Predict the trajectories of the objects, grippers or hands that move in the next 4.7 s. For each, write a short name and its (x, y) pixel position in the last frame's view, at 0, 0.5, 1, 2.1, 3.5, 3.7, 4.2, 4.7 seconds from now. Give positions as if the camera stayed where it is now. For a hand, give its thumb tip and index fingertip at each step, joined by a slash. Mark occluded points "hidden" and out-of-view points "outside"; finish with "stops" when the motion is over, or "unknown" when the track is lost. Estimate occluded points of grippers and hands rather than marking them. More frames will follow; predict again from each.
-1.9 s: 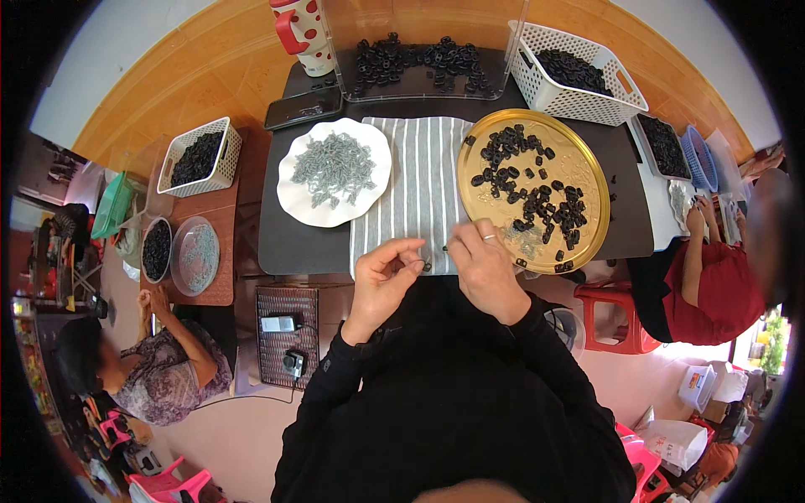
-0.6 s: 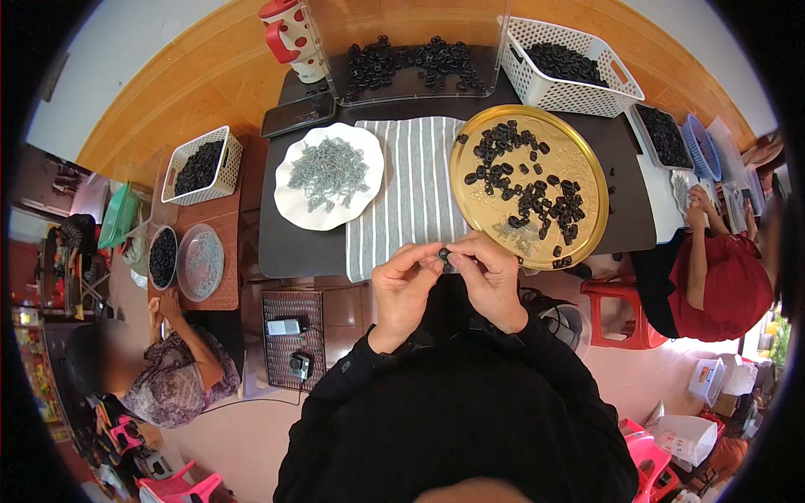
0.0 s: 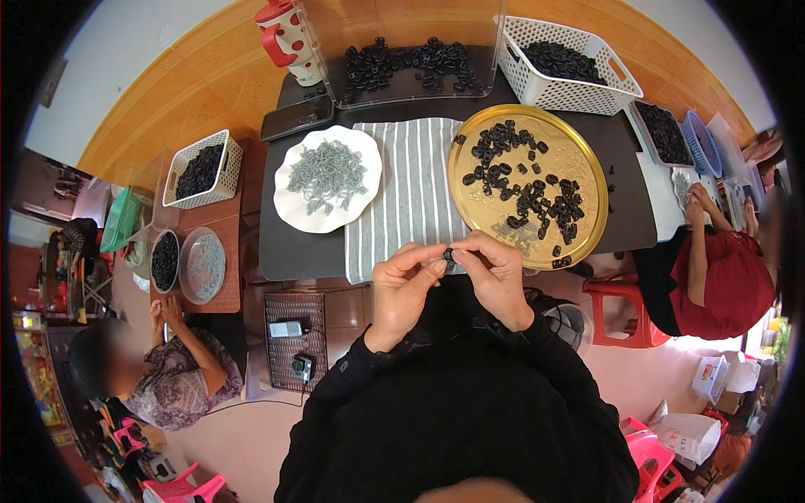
black oval plastic shell: hidden hidden hidden hidden (532, 168) (493, 231) (455, 252) (439, 237)
left hand: (443, 264)/(446, 247) (442, 265)/(441, 245) (442, 269)/(443, 246) (446, 275)/(447, 260) (448, 267)/(450, 248) (464, 260)/(467, 235) (451, 255)/(456, 245) (429, 240)/(434, 223)
right hand: (456, 253)/(454, 249) (452, 255)/(450, 250) (451, 271)/(450, 246) (454, 274)/(457, 258) (535, 179)/(539, 172) (502, 235)/(502, 226) (492, 270)/(495, 263) (547, 240)/(545, 236)

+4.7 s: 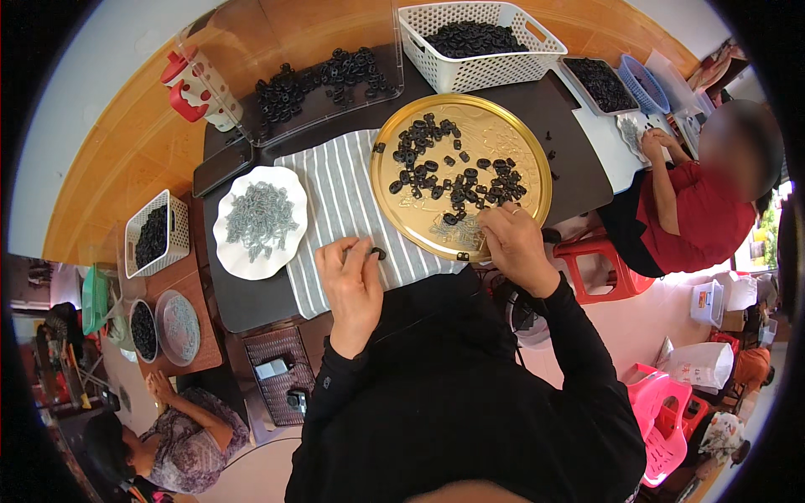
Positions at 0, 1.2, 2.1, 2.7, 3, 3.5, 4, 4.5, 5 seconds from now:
small black plastic insert with spring: hidden hidden (477, 247) (458, 251) (450, 250) (449, 250) (418, 245) (398, 288) (353, 275)
left hand: (370, 258)/(369, 241) (477, 238)/(482, 221) (468, 249)/(474, 244) (448, 255)/(452, 251) (442, 254)/(446, 250) (438, 251)/(441, 246) (411, 260)/(413, 246) (395, 293)/(394, 281) (352, 282)/(347, 260)
right hand: (490, 227)/(487, 223) (522, 211)/(521, 207) (487, 244)/(487, 242) (466, 249)/(469, 248) (457, 249)/(464, 250) (465, 245)/(464, 235) (423, 257)/(417, 260) (412, 291)/(414, 295) (393, 264)/(390, 252)

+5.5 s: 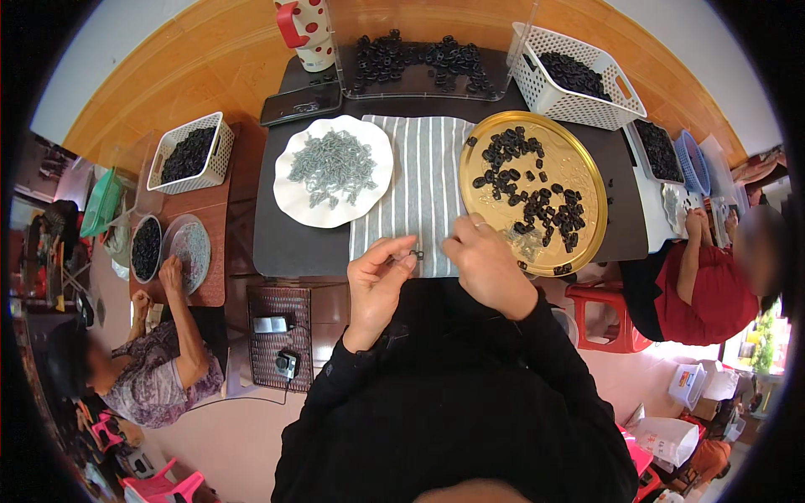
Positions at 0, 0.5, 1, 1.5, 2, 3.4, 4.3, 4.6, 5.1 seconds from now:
black oval plastic shell: (444, 239) (445, 240) (448, 245) (446, 248) (442, 253) (452, 261) stops
small black plastic insert with spring: (419, 254) (425, 258) (435, 266) (445, 268) (443, 267) (453, 267) stops
left hand: (415, 260)/(416, 238) (418, 263)/(421, 238) (428, 268)/(432, 241) (437, 271)/(440, 239) (435, 272)/(439, 244) (445, 274)/(448, 249) stops
right hand: (460, 255)/(455, 246) (458, 249)/(459, 241) (457, 243)/(447, 239) (456, 246)/(448, 240) (452, 249)/(447, 246) (453, 273)/(458, 254) (464, 263)/(460, 252) (462, 262)/(458, 252) (461, 271)/(461, 251)

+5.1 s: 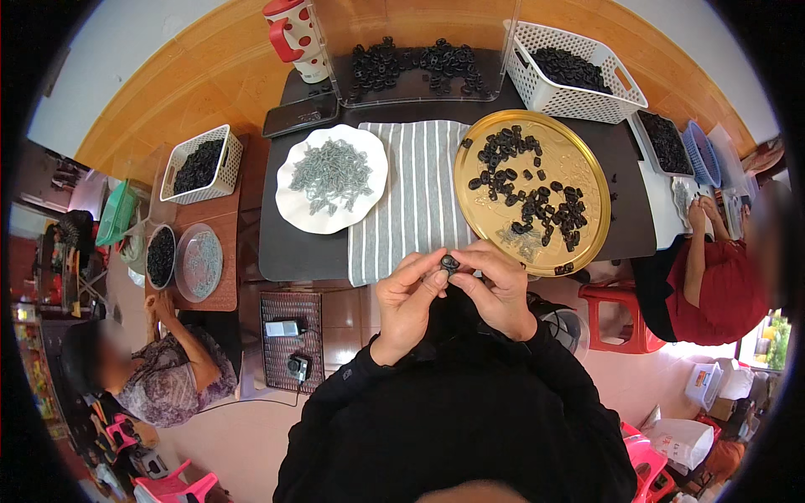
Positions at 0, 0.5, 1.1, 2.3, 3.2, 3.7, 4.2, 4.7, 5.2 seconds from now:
black oval plastic shell: (449, 263) (455, 269) (464, 280) hidden hidden hidden hidden hidden hidden
small black plastic insert with spring: (452, 268) (456, 274) (465, 283) hidden hidden hidden hidden hidden hidden
left hand: (443, 277)/(444, 249) (449, 283)/(450, 260) (458, 286)/(460, 267) (449, 275)/(451, 255) (459, 271)/(464, 259) (453, 264)/(457, 252) unknown
right hand: (456, 273)/(454, 253) (459, 277)/(458, 259) (470, 282)/(471, 266) (528, 180)/(533, 174) (527, 271)/(527, 261) (542, 257)/(540, 250) (537, 259)/(532, 245) (543, 256)/(541, 242) (529, 256)/(527, 242)

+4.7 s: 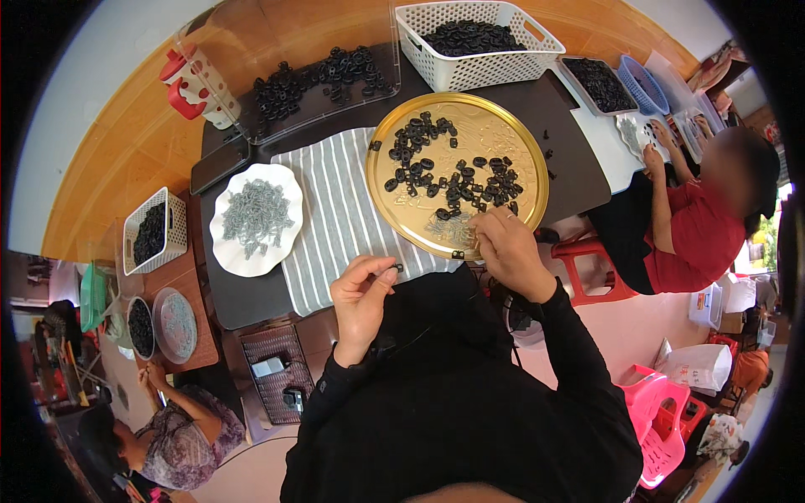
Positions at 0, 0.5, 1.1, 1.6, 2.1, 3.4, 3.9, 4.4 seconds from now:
right hand: (483, 237)/(476, 224) (467, 241)/(461, 228) (467, 247)/(462, 238) (488, 231)/(480, 219) (472, 234)/(470, 228) (398, 256)/(393, 252) (398, 261)/(397, 262) (396, 273)/(400, 274)

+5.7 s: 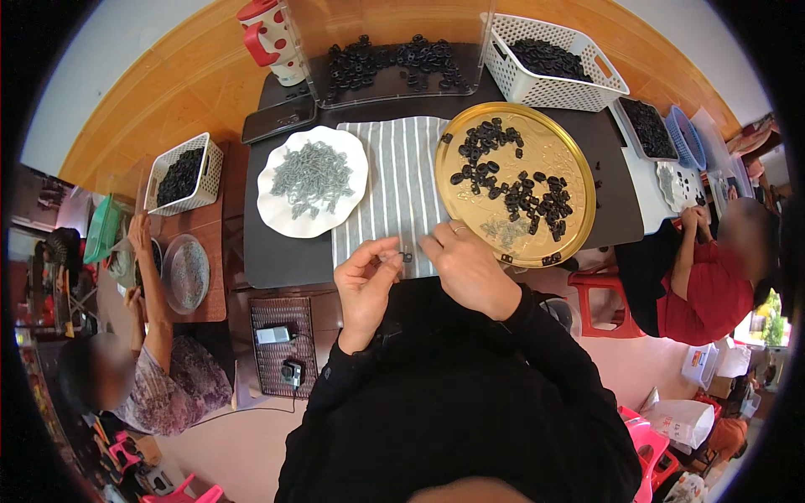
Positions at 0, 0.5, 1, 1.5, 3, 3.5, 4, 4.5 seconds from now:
small black plastic insert with spring: (406, 257) (401, 259) (411, 265) (423, 271) (427, 270) (431, 267) (436, 264) (439, 266)
black oval plastic shell: hidden (428, 238) (424, 243) (428, 250) (425, 256) (428, 256) (434, 258) (434, 259)
left hand: (399, 259)/(398, 239) (394, 261)/(393, 242) (403, 268)/(404, 247) (414, 272)/(416, 246) (418, 267)/(421, 246) (420, 265)/(423, 245) (427, 270)/(429, 248) (429, 273)/(431, 249)
right hand: (447, 256)/(434, 248) (439, 249)/(434, 236) (441, 254)/(436, 246) (434, 252)/(428, 243) (435, 257)/(429, 251) (437, 262)/(433, 250) (438, 270)/(436, 249) (440, 272)/(441, 251)

